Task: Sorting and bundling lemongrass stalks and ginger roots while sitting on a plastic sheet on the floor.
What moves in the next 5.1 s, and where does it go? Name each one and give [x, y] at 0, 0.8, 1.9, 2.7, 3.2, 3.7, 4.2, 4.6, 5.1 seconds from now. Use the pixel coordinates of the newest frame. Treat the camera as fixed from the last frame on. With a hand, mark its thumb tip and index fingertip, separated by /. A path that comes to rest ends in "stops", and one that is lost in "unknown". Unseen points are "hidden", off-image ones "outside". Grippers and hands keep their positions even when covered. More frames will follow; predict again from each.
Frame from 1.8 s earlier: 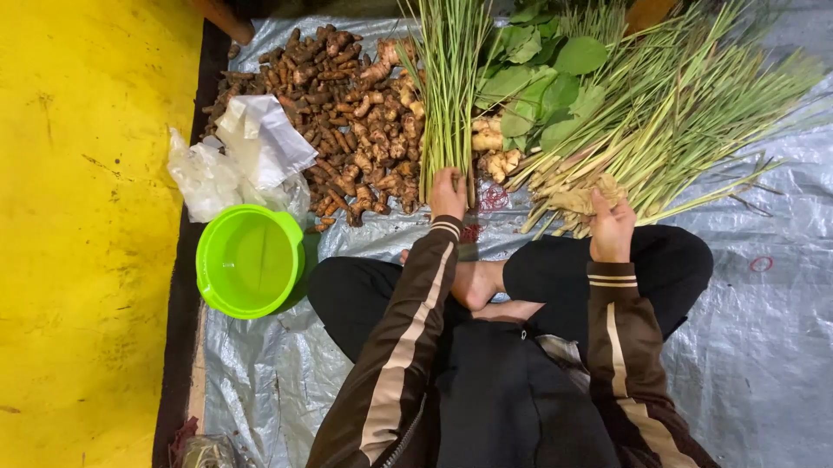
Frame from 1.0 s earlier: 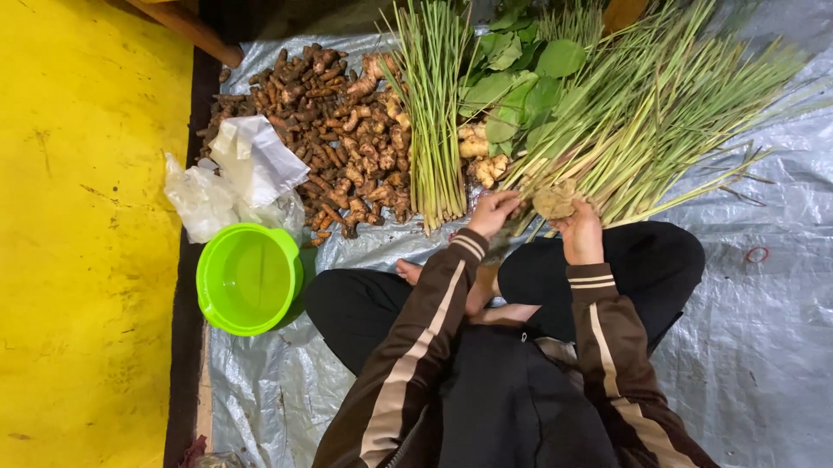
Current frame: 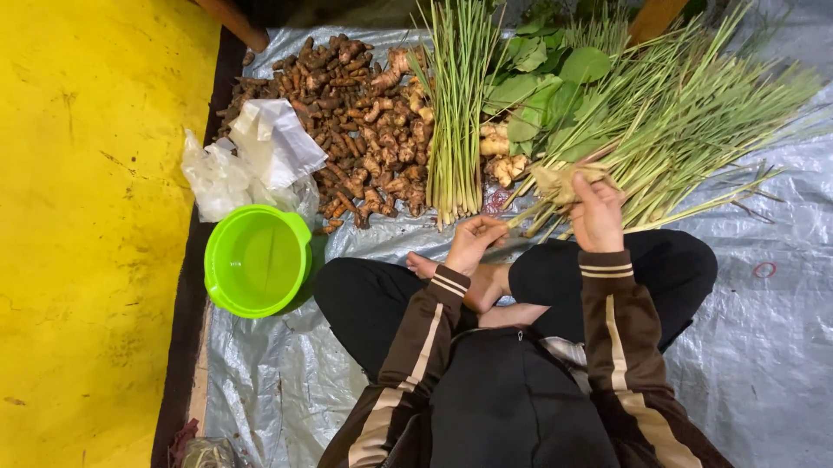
tan wiping cloth: [565, 183] [511, 229] [489, 233] [630, 206] [607, 215] [603, 208] [574, 207] [562, 216] [551, 223]
lemongrass stalk: [614, 156] [563, 136] [468, 123] [452, 100] hidden hidden hidden hidden hidden
lemongrass stalk: hidden hidden hidden hidden hidden [658, 151] [653, 162] [651, 148] [616, 136]
left hand: [507, 226]/[505, 222] [502, 234]/[481, 210] [474, 206]/[477, 205] [460, 177]/[451, 169] [576, 209]/[566, 201] [570, 211]/[563, 210] [534, 230]/[535, 223] [530, 227]/[528, 218] [512, 221]/[508, 214]
right hand: [582, 177]/[582, 187] [511, 231]/[509, 240] [491, 231]/[492, 233] [639, 193]/[640, 193] [626, 205]/[635, 203] [620, 213]/[617, 209] [609, 213]/[607, 206] [594, 213]/[611, 193] [579, 210]/[568, 207]

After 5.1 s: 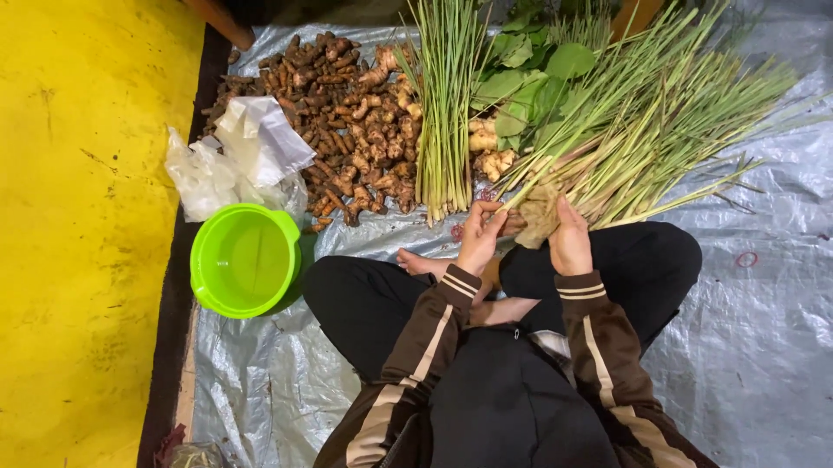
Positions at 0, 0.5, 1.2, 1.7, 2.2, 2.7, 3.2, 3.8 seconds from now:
tan wiping cloth: [538, 214] [538, 205] [528, 210] [595, 161] [507, 211] [493, 229] [486, 252] [479, 240]
lemongrass stalk: [599, 127] [603, 129] [607, 137] [624, 149] [539, 115] [500, 110] [449, 136] [431, 140]
left hand: [499, 213]/[495, 207] [512, 214]/[508, 208] [519, 223]/[517, 216] [518, 231]/[518, 220] [513, 244]/[499, 225] [499, 237]/[483, 233] [485, 222]/[484, 218] [468, 210]/[471, 206]
right hand: [565, 202]/[554, 199] [575, 195]/[556, 179] [538, 201]/[541, 203] [618, 150]/[611, 149] [524, 195]/[519, 193] [506, 222]/[505, 216] [477, 242]/[482, 235] [486, 225]/[481, 224]

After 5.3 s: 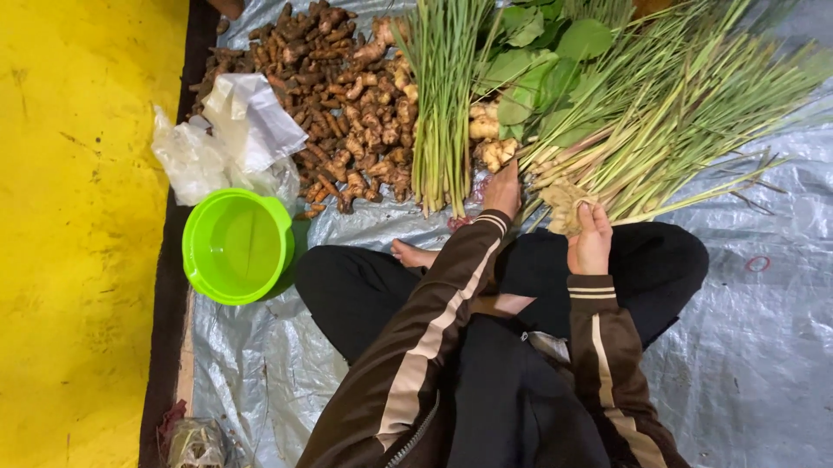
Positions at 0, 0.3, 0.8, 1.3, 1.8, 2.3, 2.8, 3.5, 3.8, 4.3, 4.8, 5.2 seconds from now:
tan wiping cloth: [564, 205] [563, 210] [544, 200] [507, 214] [552, 171] [511, 191] [484, 223] [471, 207] [472, 205] [475, 192] [469, 196] [502, 168]
lemongrass stalk: hidden hidden [535, 85] [497, 90] [493, 90] [452, 107] [440, 108] [418, 104] [406, 107] [422, 104] [536, 102] [560, 96]
lemongrass stalk: hidden hidden [546, 86] [598, 126] [608, 139] [581, 130] [577, 127] [465, 99] [467, 96] [455, 102] [544, 102] [565, 95]
left hand: [518, 184]/[516, 157] [512, 184]/[514, 167] [506, 194]/[511, 185] [496, 215]/[493, 218] [496, 218]/[492, 219] [487, 218]/[482, 216] [466, 214]/[462, 210] [425, 208]/[427, 193] [424, 208]/[422, 192] [431, 207]/[431, 191] [463, 205]/[472, 210] [462, 203]/[473, 207]
right hand: [587, 205]/[587, 197] [585, 210]/[585, 200] [566, 196]/[555, 185] [507, 204]/[512, 203] [571, 160]/[571, 165] [524, 180]/[530, 187] [494, 211]/[495, 208] [464, 192]/[473, 189] [470, 190]/[472, 189] [459, 184]/[469, 179] [466, 187]/[473, 183] [507, 156]/[518, 163]

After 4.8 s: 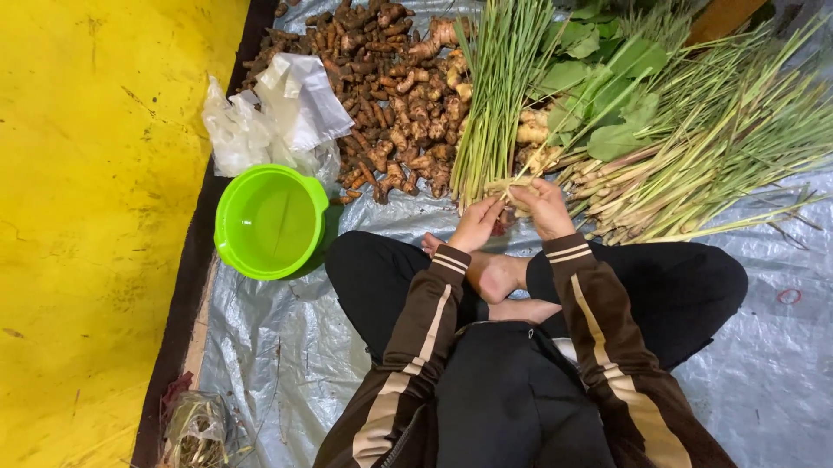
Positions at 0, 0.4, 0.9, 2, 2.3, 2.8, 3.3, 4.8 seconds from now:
tan wiping cloth: [509, 195] [545, 171] [507, 201] [515, 224] [518, 224] [516, 217] [511, 217] [670, 213]
lemongrass stalk: [588, 110] [614, 106] [595, 106] [506, 98] [456, 125] [436, 134] [425, 116] hidden
lemongrass stalk: [596, 110] [619, 106] [605, 109] [512, 97] [466, 116] [449, 123] [438, 107] hidden
left hand: [502, 204]/[509, 210] [502, 201]/[513, 206] [491, 202]/[499, 202] [521, 195]/[514, 187] [512, 187]/[512, 181] [505, 191]/[506, 181] [485, 184]/[489, 177] [588, 222]/[587, 211]
right hand: [507, 186]/[514, 183] [552, 161]/[561, 168] [503, 200]/[510, 188] [509, 224]/[510, 204] [508, 219]/[509, 207] [521, 209]/[514, 204] [526, 206]/[521, 205] [684, 216]/[691, 206]

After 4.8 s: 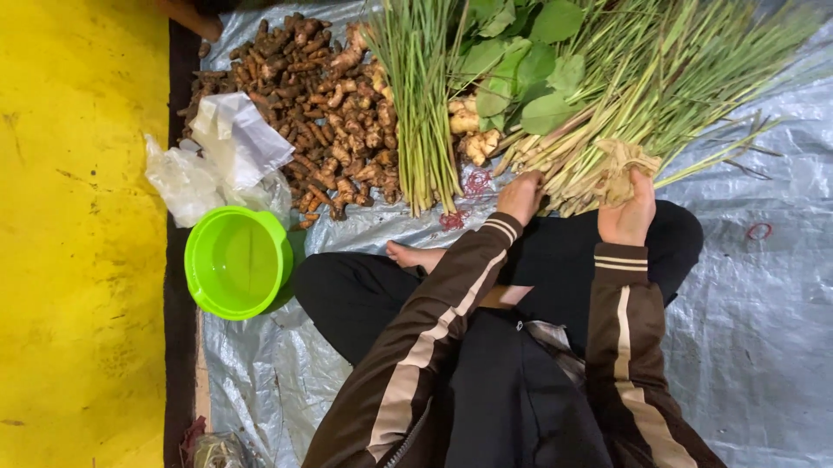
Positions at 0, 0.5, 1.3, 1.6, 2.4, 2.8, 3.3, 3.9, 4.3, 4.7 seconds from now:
tan wiping cloth: [620, 169] [590, 188] [535, 178] [568, 137] [473, 214] [467, 229] [480, 212] [567, 184] [588, 179] [567, 183]
lemongrass stalk: hidden [627, 131] [583, 140] [575, 135] [542, 90] [473, 86] [423, 114] [428, 112] hidden hidden
left hand: [546, 192]/[543, 182] [535, 191]/[535, 186] [475, 221]/[477, 214] [466, 217]/[469, 212] [455, 207]/[453, 204] [459, 207]/[456, 200] [429, 187]/[424, 184] [417, 165]/[416, 161] [490, 166]/[491, 162] [540, 182]/[534, 173]
right hand: [633, 169]/[639, 156] [613, 176]/[602, 168] [535, 156]/[538, 170] [570, 120]/[567, 120] [465, 206]/[468, 204] [457, 224]/[464, 225] [473, 198]/[477, 202] [591, 158]/[574, 158] [626, 160]/[606, 159] [610, 157]/[589, 159]

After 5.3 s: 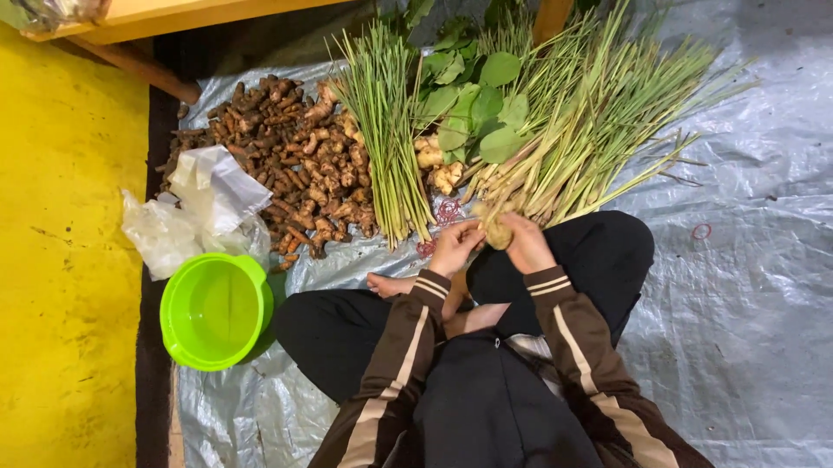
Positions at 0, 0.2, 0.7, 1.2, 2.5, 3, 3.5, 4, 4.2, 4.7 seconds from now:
tan wiping cloth: [493, 225] [482, 231] [471, 244] [502, 206] [461, 233] [455, 241] [494, 206] [458, 237] [454, 236] [455, 220]
lemongrass stalk: [553, 137] [542, 148] [533, 167] [526, 166] [459, 134] [507, 163] [508, 164] [449, 137] [425, 146] [390, 148]
left hand: [484, 231]/[481, 221] [471, 236]/[469, 228] [458, 249]/[465, 238] [459, 244]/[461, 236] [442, 236]/[447, 251] [441, 236]/[450, 247] [444, 243]/[449, 259] [443, 239]/[439, 249] [427, 233]/[426, 226] [403, 215]/[398, 209]
right hand: [501, 217]/[499, 212] [487, 214]/[484, 215] [470, 231]/[473, 240] [511, 179]/[510, 187] [462, 216]/[460, 222] [464, 229]/[463, 227] [498, 180]/[497, 183] [456, 228]/[456, 229] [442, 242]/[450, 245] [449, 226]/[459, 208]

